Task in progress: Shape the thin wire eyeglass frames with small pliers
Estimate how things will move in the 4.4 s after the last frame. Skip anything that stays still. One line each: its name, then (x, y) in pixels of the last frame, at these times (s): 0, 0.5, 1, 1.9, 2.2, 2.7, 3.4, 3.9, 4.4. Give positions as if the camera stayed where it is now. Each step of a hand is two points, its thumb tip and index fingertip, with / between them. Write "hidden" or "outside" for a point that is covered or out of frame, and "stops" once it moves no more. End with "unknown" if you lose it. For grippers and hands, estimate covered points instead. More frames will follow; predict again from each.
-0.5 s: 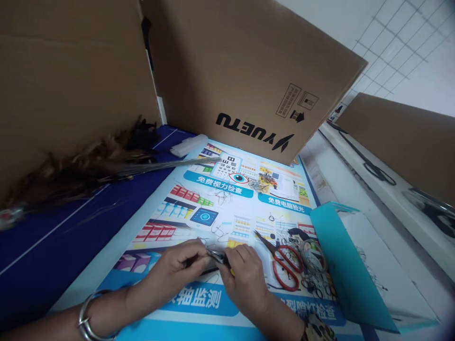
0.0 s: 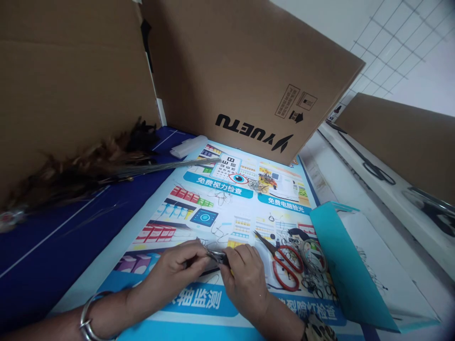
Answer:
thin wire eyeglass frame: (208, 252) (207, 251) (208, 253) (211, 257) (208, 261) (205, 264) (206, 266) (210, 255) (210, 257)
left hand: (206, 256)/(201, 269) (204, 256)/(206, 266) (205, 256)/(204, 267) (208, 257)/(197, 276) (206, 260)/(193, 275) (203, 266)/(192, 278) (202, 266)/(190, 277) (207, 252)/(207, 260) (206, 253)/(211, 262)
right hand: (223, 262)/(224, 252) (222, 264)/(223, 254) (222, 264)/(222, 256) (227, 261)/(225, 252) (229, 260)/(226, 251) (228, 262)/(225, 253) (228, 263)/(226, 257) (224, 263)/(225, 261) (219, 269)/(220, 266)

